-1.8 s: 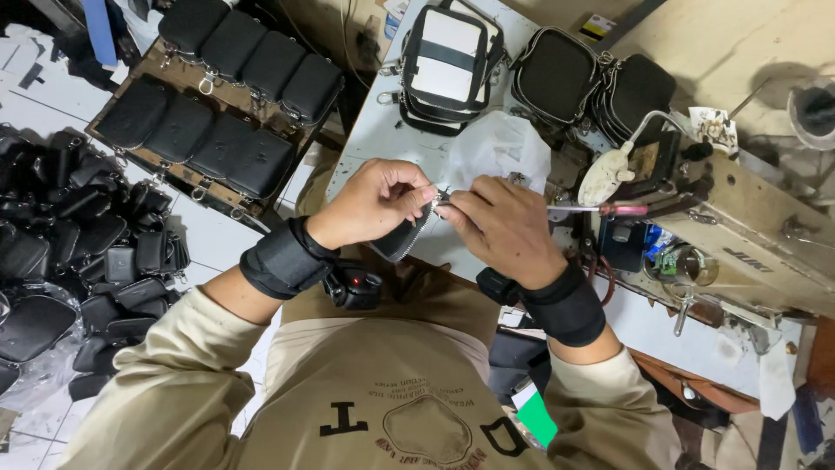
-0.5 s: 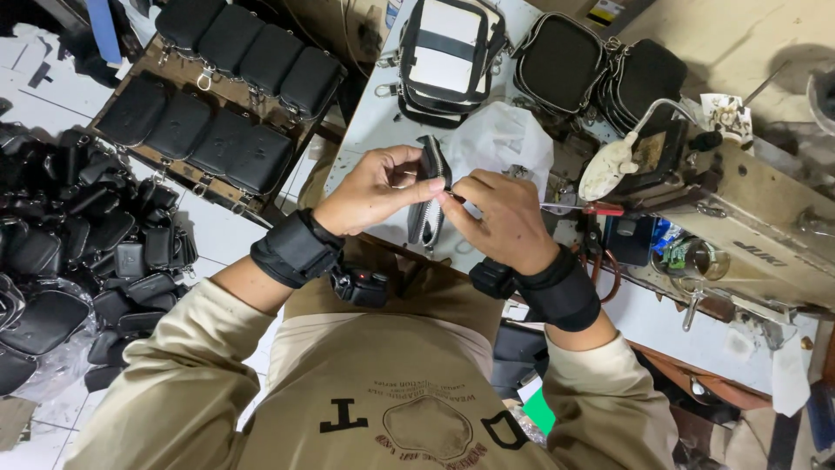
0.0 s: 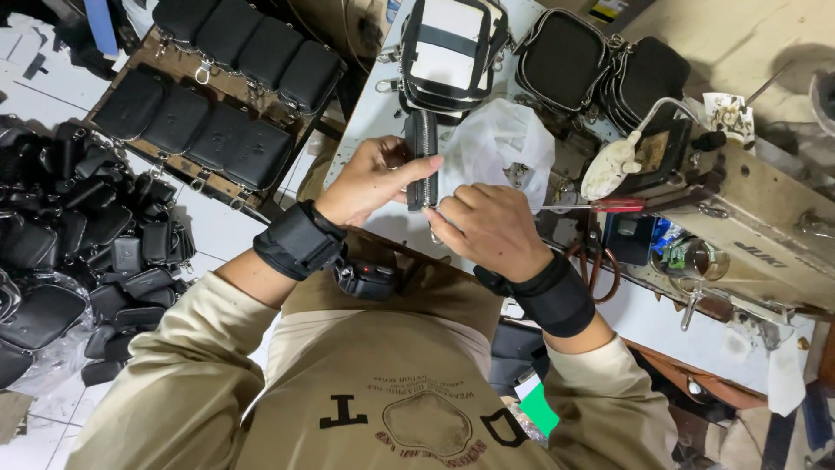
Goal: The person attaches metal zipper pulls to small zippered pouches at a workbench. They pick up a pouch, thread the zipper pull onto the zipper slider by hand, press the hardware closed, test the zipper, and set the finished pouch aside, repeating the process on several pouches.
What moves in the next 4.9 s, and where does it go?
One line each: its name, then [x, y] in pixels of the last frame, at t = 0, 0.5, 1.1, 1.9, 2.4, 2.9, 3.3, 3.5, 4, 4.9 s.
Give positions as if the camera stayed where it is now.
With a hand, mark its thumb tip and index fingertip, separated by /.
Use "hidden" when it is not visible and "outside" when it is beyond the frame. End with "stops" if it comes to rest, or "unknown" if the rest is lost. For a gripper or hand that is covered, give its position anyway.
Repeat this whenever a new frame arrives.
black zippered key pouch: [421, 159] [409, 149] [397, 148] [400, 146] [409, 150] [411, 145] [408, 144] [406, 141] [403, 140] [398, 140]
red-handled screwdriver: [569, 206] [565, 217] [546, 211] [542, 224] [567, 219] [562, 222] [558, 242] [562, 221] [572, 225] [550, 228]
left hand: [438, 163]/[425, 166] [428, 138]/[416, 147] [405, 125]/[404, 151] [416, 134]/[403, 154] [423, 141]/[409, 157] [425, 131]/[409, 144] [419, 128]/[408, 146] [419, 124]/[402, 138] [417, 120]/[402, 134] [413, 108]/[414, 137]
right hand: [430, 210]/[455, 217] [422, 224]/[452, 203] [448, 205]/[457, 174] [437, 189]/[431, 191] [417, 195]/[436, 203] [420, 188]/[444, 200] [417, 192]/[434, 209] [423, 183]/[440, 200] [416, 190]/[436, 207] [436, 184]/[429, 183]

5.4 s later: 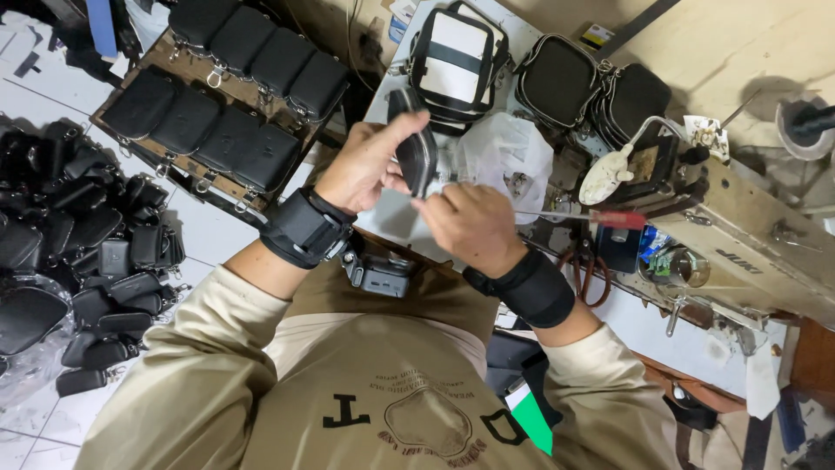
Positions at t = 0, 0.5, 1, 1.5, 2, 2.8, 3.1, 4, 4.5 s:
black zippered key pouch: [414, 142] [409, 124] [415, 137] [417, 143] [418, 158] [398, 134] [407, 147] stops
red-handled screwdriver: [561, 215] [556, 217] hidden hidden hidden hidden [559, 240] stops
left hand: [427, 115]/[421, 146] [417, 120]/[416, 117] [434, 145]/[419, 120] [418, 159]/[434, 124] [412, 170]/[435, 142] [388, 130]/[410, 116] [400, 147]/[417, 127] [393, 146]/[411, 127] [396, 146]/[413, 135]
right hand: [423, 197]/[436, 203] [447, 207]/[457, 213] [470, 206]/[463, 198] [457, 197]/[454, 178] [429, 215]/[434, 204] [436, 206]/[455, 192] [426, 210]/[442, 192] [438, 202]/[458, 188] [430, 212]/[435, 185]

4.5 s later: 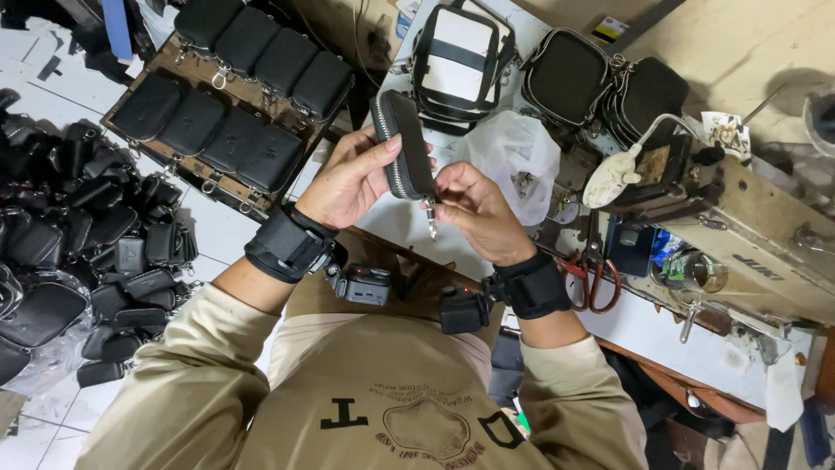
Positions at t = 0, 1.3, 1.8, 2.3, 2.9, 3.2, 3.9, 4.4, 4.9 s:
black zippered key pouch: [404, 145] [395, 132] [400, 137] [399, 146] [408, 213] [400, 208] [412, 217] [419, 217] [422, 211]
left hand: [394, 143]/[413, 130] [389, 115]/[397, 118] [401, 123]/[402, 126] [402, 145]/[406, 126] [394, 240]/[413, 187] [417, 237]/[411, 178] [424, 193]/[425, 188] [432, 181]/[430, 187] [412, 162]/[411, 173]
right hand: [432, 210]/[437, 182] [404, 230]/[419, 202] [423, 201]/[423, 190] [418, 209]/[422, 191] [416, 207]/[424, 193] [412, 207]/[418, 197] [432, 189]/[429, 181] [440, 178]/[439, 177] [460, 167]/[458, 167]

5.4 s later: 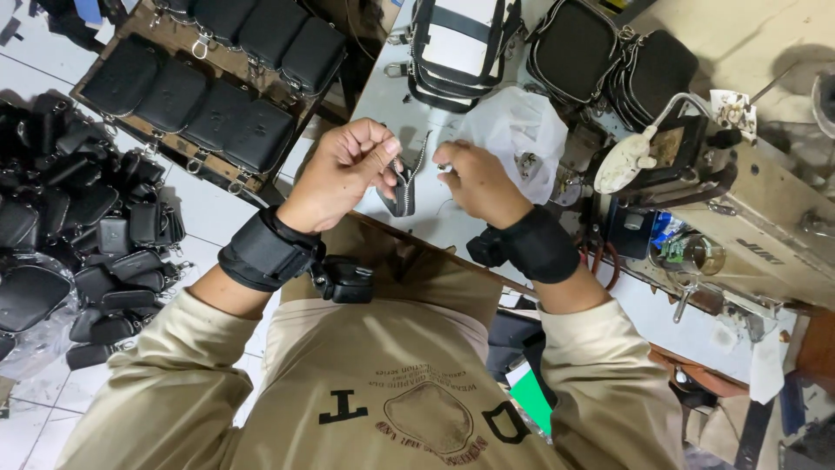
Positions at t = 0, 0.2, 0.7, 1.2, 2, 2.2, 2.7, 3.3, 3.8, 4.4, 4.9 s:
black zippered key pouch: [403, 185] [405, 182] [403, 195] [428, 179] [275, 207] [249, 201] [201, 231] [203, 264] [256, 280] [260, 241] [278, 213]
small metal zipper slider: [444, 167] [440, 168] [455, 147] [449, 150] hidden hidden hidden hidden hidden hidden hidden
left hand: [396, 140]/[397, 151] [403, 154]/[404, 145] [413, 168]/[417, 155] [438, 151]/[438, 141] [252, 180]/[252, 177] [225, 180]/[221, 175] [174, 203]/[162, 199] [168, 235]/[161, 233] [207, 264]/[198, 257] [212, 230]/[202, 230] [266, 210]/[260, 208]
right hand: [441, 174]/[436, 164] [442, 169]/[437, 164] [457, 156]/[458, 139] [457, 151]/[456, 139] [457, 156]/[458, 141] [447, 160]/[445, 149] [438, 172]/[440, 161] [433, 185]/[432, 171] [433, 190]/[426, 175] [396, 221]/[390, 213] [436, 232]/[428, 229]

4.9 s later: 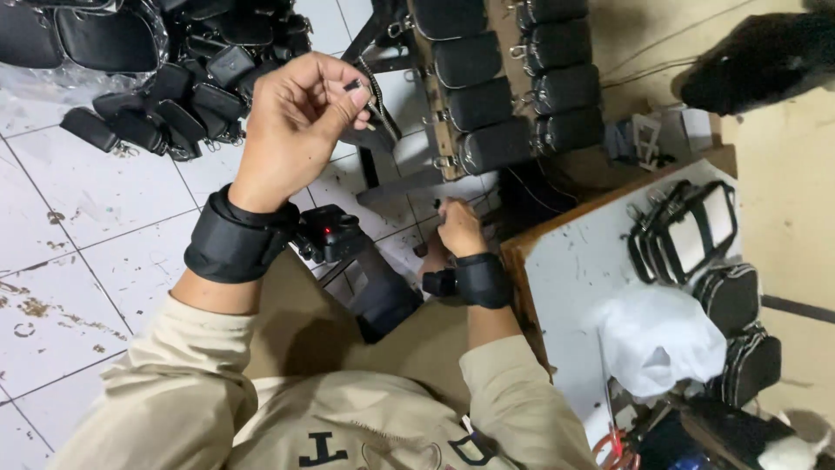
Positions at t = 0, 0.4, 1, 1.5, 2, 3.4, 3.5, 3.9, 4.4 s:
black zippered key pouch: [377, 111] [348, 60] outside [299, 173] [336, 140] outside outside outside outside
left hand: [366, 96]/[363, 88] [378, 83]/[380, 72] [327, 35]/[329, 15] [201, 108]/[212, 128] [223, 123]/[233, 133] outside outside outside outside
right hand: [447, 224]/[442, 216] [393, 219]/[392, 223] [490, 97]/[498, 113] [482, 90]/[498, 101] [471, 63]/[483, 79] outside outside outside outside

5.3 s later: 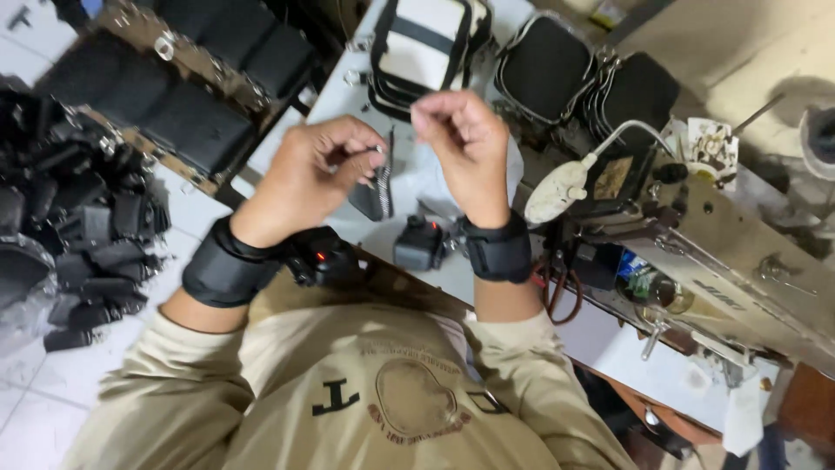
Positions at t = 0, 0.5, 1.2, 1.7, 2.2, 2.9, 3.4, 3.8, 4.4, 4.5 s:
black zippered key pouch: [373, 191] [371, 194] [371, 199] [374, 198] [370, 191] [378, 186] [380, 185] [383, 170] [399, 186] [399, 186]
small metal zipper slider: [415, 112] [385, 145] [382, 146] [383, 149] [378, 145] [379, 161] [378, 168] [377, 162] [389, 164] [390, 165]
right hand: [416, 120]/[420, 106] [393, 146]/[391, 132] [388, 149]/[386, 135] [388, 152]/[381, 141] [404, 141]/[394, 126] [390, 171]/[393, 173] [384, 171]/[391, 169] [371, 173]/[394, 156] [391, 171]/[399, 161] [390, 169]/[399, 161]

